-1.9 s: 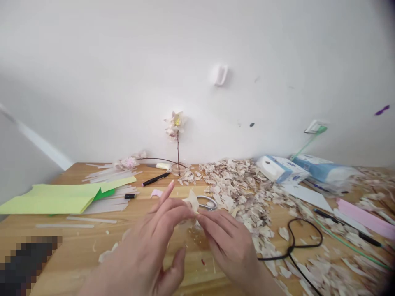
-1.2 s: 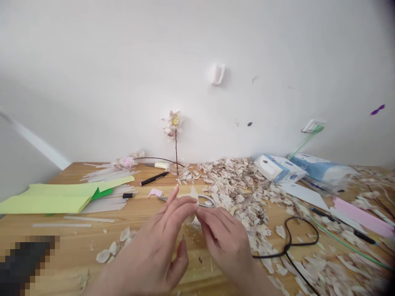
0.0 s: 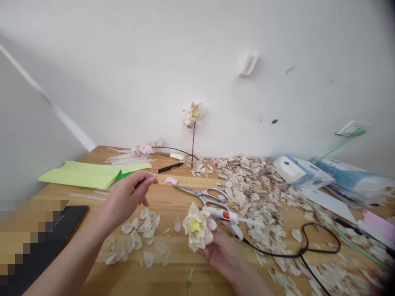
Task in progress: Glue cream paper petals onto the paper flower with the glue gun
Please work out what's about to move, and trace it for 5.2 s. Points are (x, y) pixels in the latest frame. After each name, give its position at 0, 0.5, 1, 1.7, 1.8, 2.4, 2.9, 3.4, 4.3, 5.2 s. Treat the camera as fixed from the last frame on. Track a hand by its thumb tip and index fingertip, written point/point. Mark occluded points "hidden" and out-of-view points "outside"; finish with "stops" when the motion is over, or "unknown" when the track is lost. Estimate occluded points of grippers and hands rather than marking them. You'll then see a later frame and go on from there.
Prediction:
cream paper flower with yellow center: (197, 227) (200, 232) (195, 235) (189, 246) (188, 246) (189, 235) (192, 235) (192, 242) hidden (190, 225)
cream paper petal: hidden hidden hidden hidden hidden (145, 214) (145, 214) (141, 210) hidden (169, 217)
left hand: (154, 178)/(155, 184) (146, 184)/(148, 168) (163, 179)/(158, 192) (165, 187)/(166, 193) (162, 188)/(160, 198) (146, 206)/(145, 207) (144, 211)/(148, 210) (139, 207)/(142, 205) (144, 203)/(149, 203) (169, 216)/(166, 200)
right hand: (200, 235)/(199, 225) (203, 239)/(203, 226) (201, 240)/(202, 230) (195, 245)/(197, 240) (195, 247)/(197, 241) (202, 250)/(199, 235) (209, 251)/(200, 227) (198, 241)/(193, 236) (171, 238)/(160, 232) (205, 233)/(207, 235)

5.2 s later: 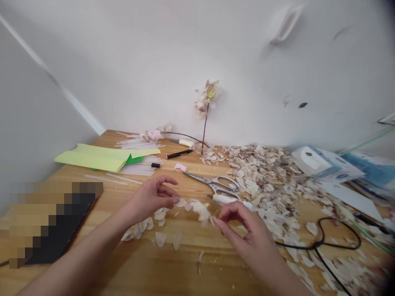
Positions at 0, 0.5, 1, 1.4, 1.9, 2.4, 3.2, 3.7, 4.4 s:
cream paper flower with yellow center: (201, 210) (189, 235) stops
white hot glue gun: (235, 203) (235, 203) (235, 203) (235, 206) (251, 221) (245, 223) (244, 221) (243, 223) (245, 220)
cream paper petal: (181, 202) (191, 196) (189, 187) (194, 190) (199, 194) stops
left hand: (180, 201)/(177, 185) (190, 193)/(185, 178) (189, 184)/(183, 172) (193, 189)/(188, 173) (199, 192)/(190, 178) stops
right hand: (219, 220)/(221, 222) (223, 222)/(225, 211) (242, 252)/(246, 258) (235, 216)/(237, 203) (238, 224)/(234, 216) (237, 226)/(233, 220) (236, 224)/(236, 226) (235, 223)/(232, 222) (235, 224)/(234, 221)

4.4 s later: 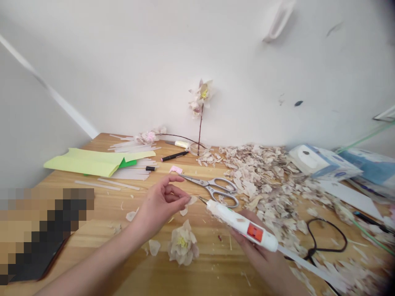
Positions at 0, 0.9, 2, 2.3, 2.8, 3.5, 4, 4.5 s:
white hot glue gun: (242, 225) (225, 209) (218, 247) stops
cream paper petal: (192, 200) (180, 186) (192, 201) (192, 201) (141, 154) (137, 151) (139, 152) (141, 152)
left hand: (192, 197)/(184, 182) (180, 182)/(171, 170) (193, 198)/(185, 181) (192, 198)/(185, 181) (139, 156)/(129, 144) (135, 152)/(126, 142) (136, 153)/(129, 142) (137, 154)/(130, 143)
right hand: (232, 230)/(231, 226) (222, 215)/(221, 212) (205, 205)/(213, 197) (205, 201)/(213, 197) (271, 196)/(275, 195) (272, 224)/(267, 217) (274, 220)/(273, 220) (275, 218)/(275, 206)

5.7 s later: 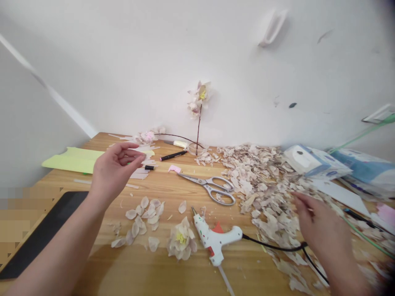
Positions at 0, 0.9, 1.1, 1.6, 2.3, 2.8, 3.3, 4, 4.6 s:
cream paper flower with yellow center: (181, 239) (181, 239) (181, 238) (214, 215) (236, 187) (237, 192) (224, 190) (218, 193) (232, 190)
cream paper petal: (148, 154) (152, 157) (152, 157) (155, 160) (179, 163) (181, 166) (181, 166) (190, 177) (199, 185)
left hand: (146, 157)/(139, 148) (150, 158)/(142, 148) (150, 158)/(142, 149) (152, 159)/(144, 150) (179, 159)/(168, 150) (180, 164)/(169, 153) (181, 164)/(171, 153) (190, 174)/(182, 162) (201, 182)/(190, 169)
right hand: (294, 198)/(288, 196) (197, 241)/(188, 227) (195, 238)/(187, 231) (210, 214)/(229, 203) (229, 187)/(249, 177) (227, 191)/(244, 178) (223, 191)/(237, 179) (222, 192)/(234, 183) (223, 194)/(241, 184)

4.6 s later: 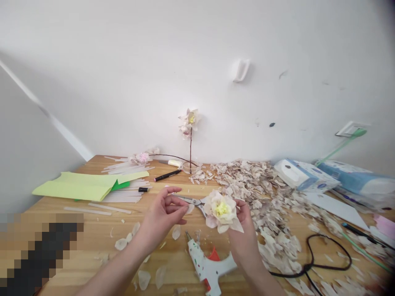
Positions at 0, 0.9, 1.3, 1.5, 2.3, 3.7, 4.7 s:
cream paper flower with yellow center: (222, 211) (218, 217) (220, 217) (219, 218) (215, 221) (218, 222) (212, 224)
cream paper petal: (190, 208) (197, 216) (199, 218) (200, 219) (201, 226) (201, 225) (195, 223)
left hand: (191, 204)/(182, 191) (197, 213)/(185, 193) (198, 216)/(186, 193) (198, 217)/(186, 194) (199, 221)/(188, 196) (201, 217)/(202, 205) (197, 215)/(198, 202)
right hand: (215, 215)/(231, 204) (213, 220)/(229, 209) (213, 221)/(230, 210) (212, 223)/(229, 211) (211, 224)/(228, 214) (215, 226)/(231, 216) (209, 226)/(224, 217)

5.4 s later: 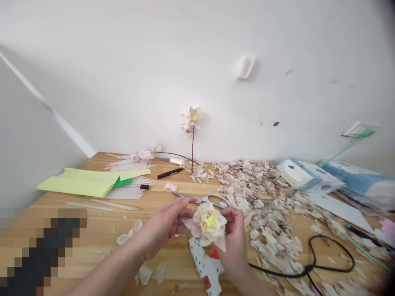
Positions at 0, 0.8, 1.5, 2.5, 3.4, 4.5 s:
cream paper flower with yellow center: (209, 224) (193, 244) (177, 276) stops
cream paper petal: hidden hidden (137, 227) (137, 227) hidden (189, 228)
left hand: (190, 197)/(199, 201) (162, 180)/(161, 175) (154, 178)/(148, 189) (127, 239)/(128, 241) (190, 240)/(186, 219) (190, 227)/(186, 220)
right hand: (206, 224)/(222, 216) (198, 240)/(203, 226) (195, 262)/(184, 253) (209, 232)/(209, 222) (187, 226)/(192, 216) (197, 225)/(199, 210)

